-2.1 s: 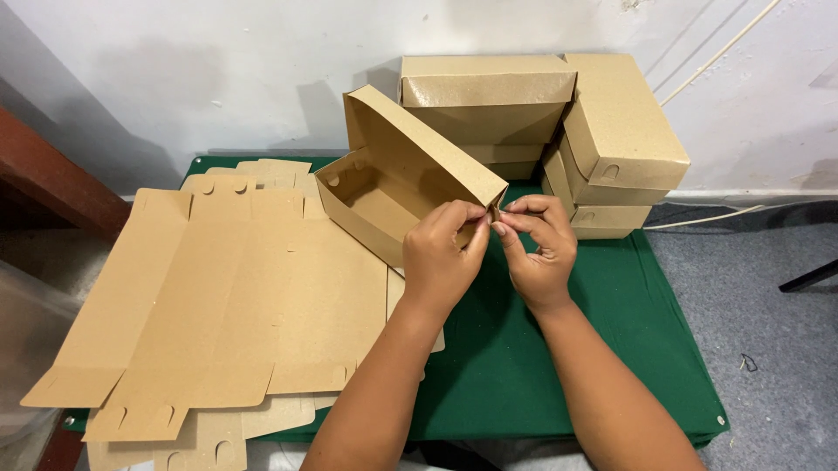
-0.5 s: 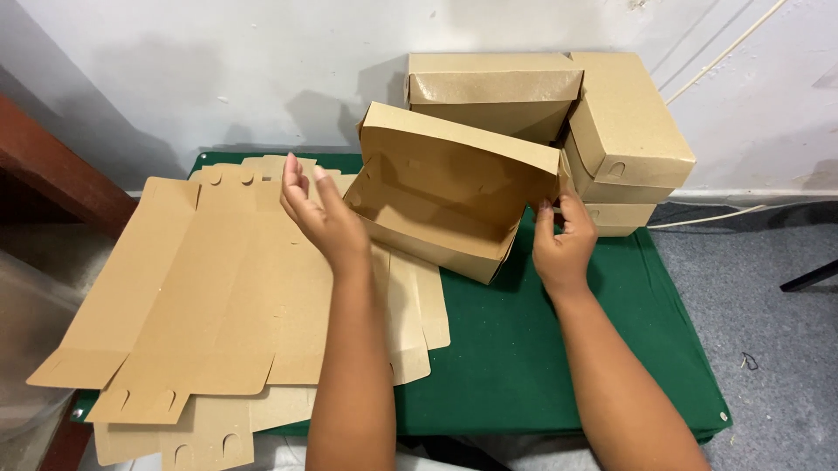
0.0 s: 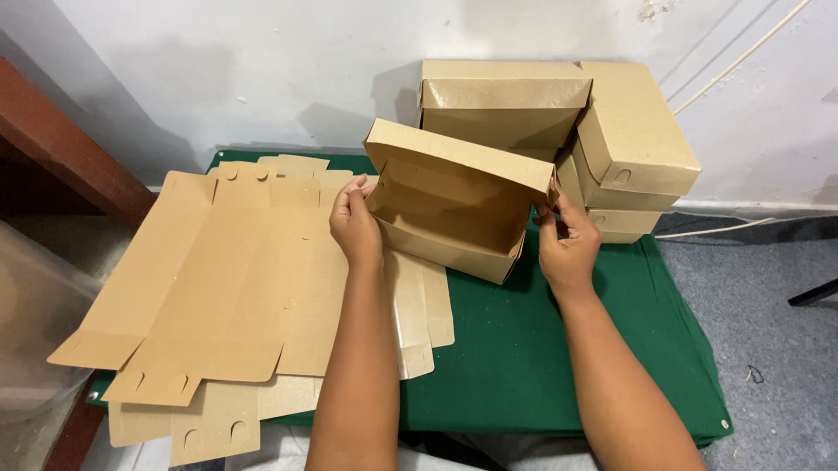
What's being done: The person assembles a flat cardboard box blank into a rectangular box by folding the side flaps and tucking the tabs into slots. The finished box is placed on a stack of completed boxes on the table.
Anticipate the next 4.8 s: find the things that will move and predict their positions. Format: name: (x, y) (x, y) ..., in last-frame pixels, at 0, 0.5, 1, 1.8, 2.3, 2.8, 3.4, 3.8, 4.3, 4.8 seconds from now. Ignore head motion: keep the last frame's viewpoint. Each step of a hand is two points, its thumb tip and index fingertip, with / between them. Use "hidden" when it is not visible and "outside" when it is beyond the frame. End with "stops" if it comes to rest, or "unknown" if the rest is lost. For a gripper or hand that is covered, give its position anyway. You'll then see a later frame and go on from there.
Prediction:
brown cardboard box with hinged lid: (456, 201) (457, 201) (463, 217) (462, 223) (468, 215) (457, 206) (457, 205) (452, 204) (457, 207) (444, 205)
left hand: (357, 194)/(364, 177) (367, 184)/(379, 176) (384, 190)/(390, 195) (371, 202)/(378, 176) (361, 203)/(381, 174) (368, 192)/(376, 168) (403, 221)/(379, 166) (399, 216)/(365, 157) (398, 208)/(340, 161) (388, 207)/(369, 198)
right hand: (545, 210)/(548, 183) (544, 208)/(548, 178) (558, 203)/(549, 196) (544, 203)/(546, 184) (549, 217)/(552, 176) (545, 211)/(539, 185) (520, 237)/(530, 181) (530, 234)/(539, 177) (537, 211)/(543, 178) (511, 227)/(514, 199)

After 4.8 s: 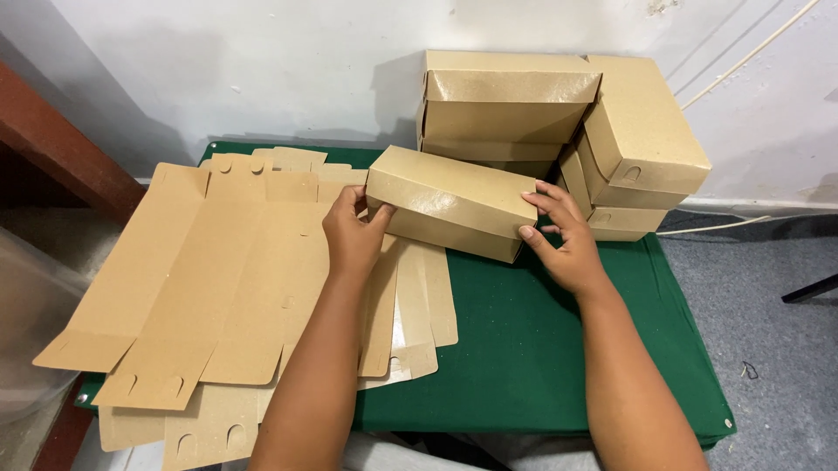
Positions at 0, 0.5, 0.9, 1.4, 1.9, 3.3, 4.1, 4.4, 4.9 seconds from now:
left hand: (392, 205)/(372, 194) (348, 188)/(350, 177) (374, 196)/(368, 163) (401, 198)/(404, 191) (421, 214)/(413, 186) (384, 197)/(372, 162) (384, 199)/(375, 166) (385, 201)/(377, 167) (388, 192)/(372, 159)
right hand: (521, 227)/(524, 198) (519, 233)/(517, 201) (523, 224)/(517, 201) (507, 225)/(495, 205) (508, 227)/(505, 197) (516, 225)/(508, 213) (500, 222)/(499, 218) (500, 222)/(495, 218) (535, 213)/(535, 193)

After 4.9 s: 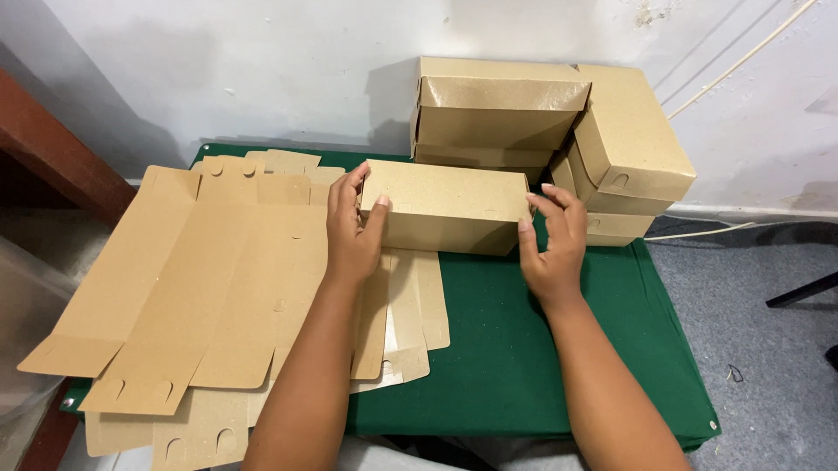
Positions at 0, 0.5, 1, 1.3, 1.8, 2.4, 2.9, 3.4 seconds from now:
brown cardboard box with hinged lid: (444, 207) (448, 205) (434, 199) (432, 212) (443, 215) (454, 213) (451, 208) (437, 225)
left hand: (382, 196)/(367, 164) (374, 189)/(366, 184) (338, 188)/(344, 187) (350, 193)/(349, 187) (358, 201)/(356, 182) (329, 187)/(350, 169) (409, 216)/(368, 164) (352, 189)/(349, 168)
right hand: (527, 218)/(528, 198) (532, 211)/(525, 195) (515, 236)/(522, 206) (537, 217)/(519, 211) (524, 226)/(521, 202) (585, 218)/(561, 181) (575, 204)/(550, 193) (507, 251)/(504, 200)

